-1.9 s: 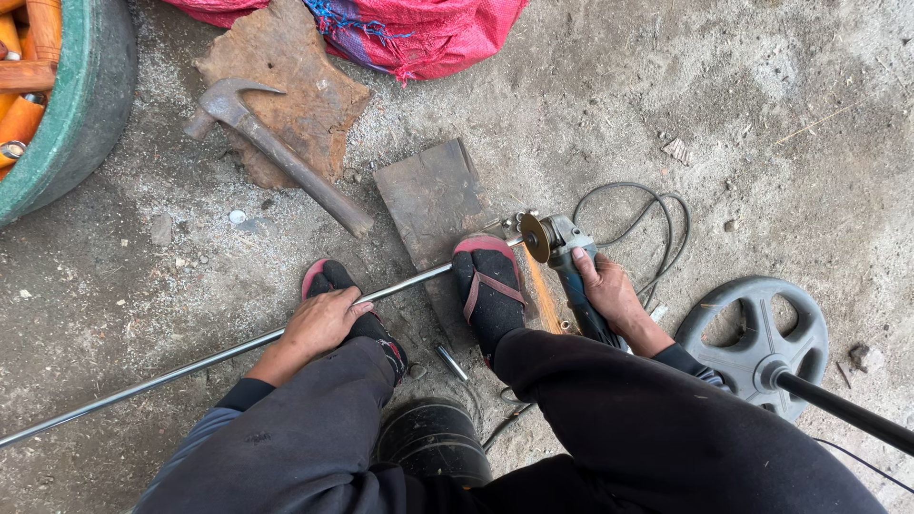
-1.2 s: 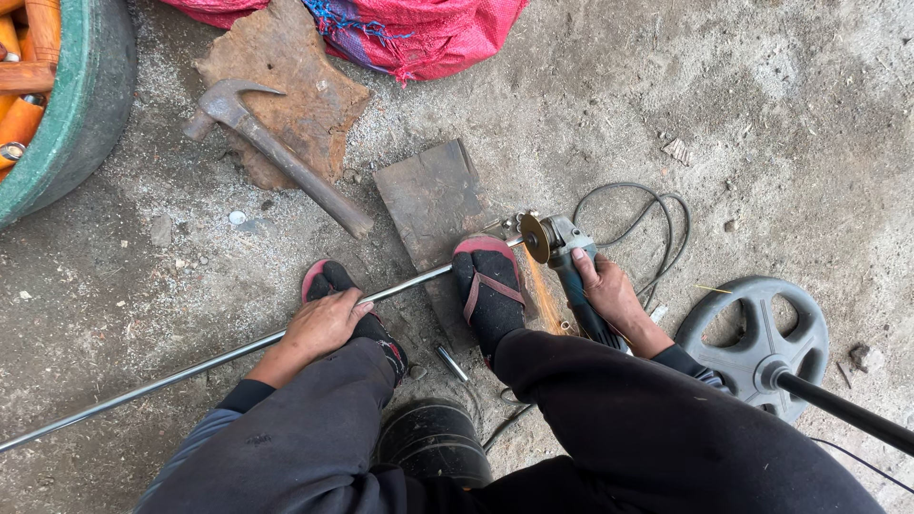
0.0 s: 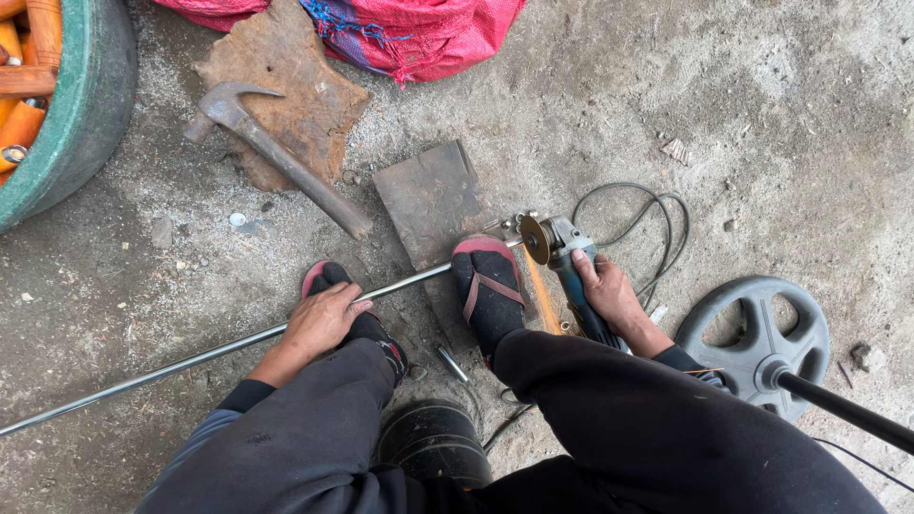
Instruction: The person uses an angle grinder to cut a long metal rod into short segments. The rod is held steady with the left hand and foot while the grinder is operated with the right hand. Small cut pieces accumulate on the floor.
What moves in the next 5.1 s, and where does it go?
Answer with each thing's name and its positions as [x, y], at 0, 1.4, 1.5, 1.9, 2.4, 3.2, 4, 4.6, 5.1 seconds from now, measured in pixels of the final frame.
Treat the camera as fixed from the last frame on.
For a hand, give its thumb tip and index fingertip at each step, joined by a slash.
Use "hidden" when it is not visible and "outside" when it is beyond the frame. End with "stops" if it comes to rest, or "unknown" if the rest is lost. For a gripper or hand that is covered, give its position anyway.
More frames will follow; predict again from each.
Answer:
left hand: [369, 305]/[355, 304] [370, 302]/[356, 306] [370, 302]/[356, 304] [371, 300]/[357, 303] [372, 300]/[358, 304] [373, 300]/[361, 304] [373, 300]/[359, 307] [340, 303]/[332, 311] [343, 301]/[328, 325]

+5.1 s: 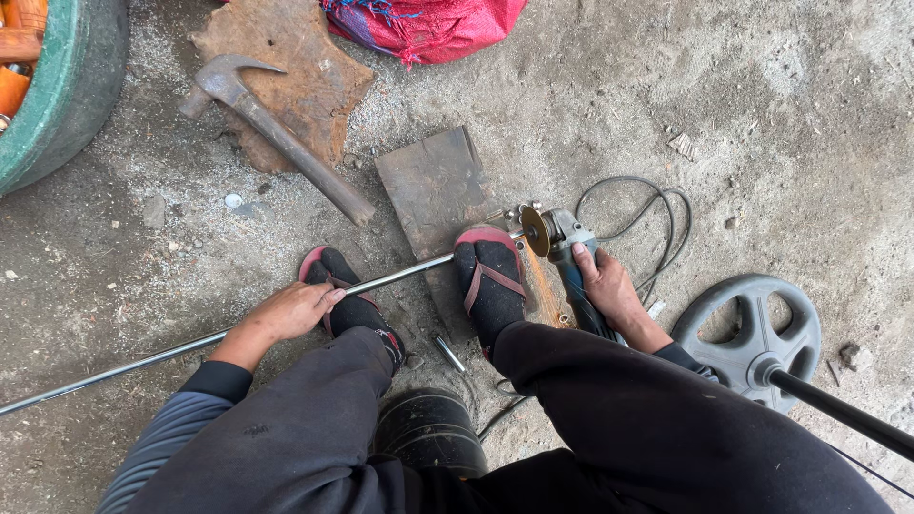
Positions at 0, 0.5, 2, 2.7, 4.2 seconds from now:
left hand: [341, 289]/[325, 313] [342, 295]/[333, 297] stops

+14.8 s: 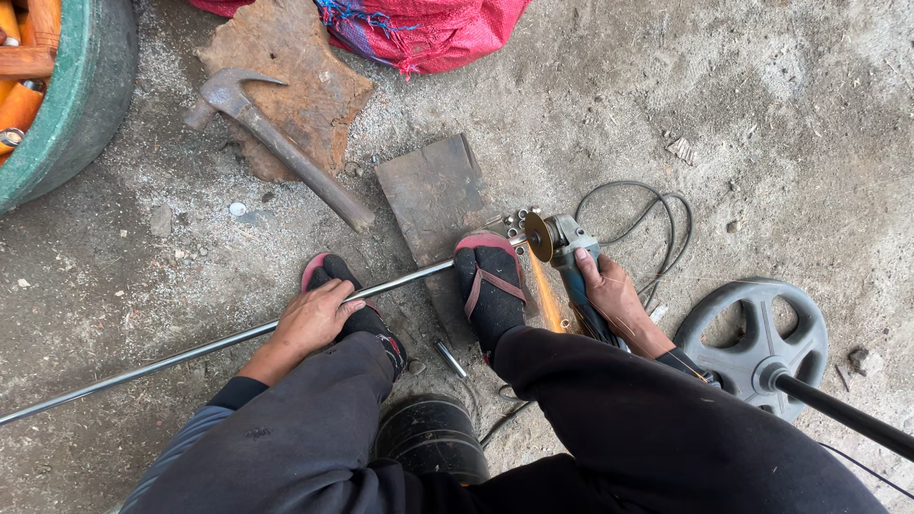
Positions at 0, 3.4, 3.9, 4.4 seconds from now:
angle grinder: [570, 266] [602, 340] [604, 331] [588, 325]
long shiny metal rod: [269, 327] [359, 374] [359, 374] [297, 389]
right hand: [582, 251]/[580, 269] [632, 325]/[598, 338] [630, 313]/[602, 335] [612, 309]/[588, 327]

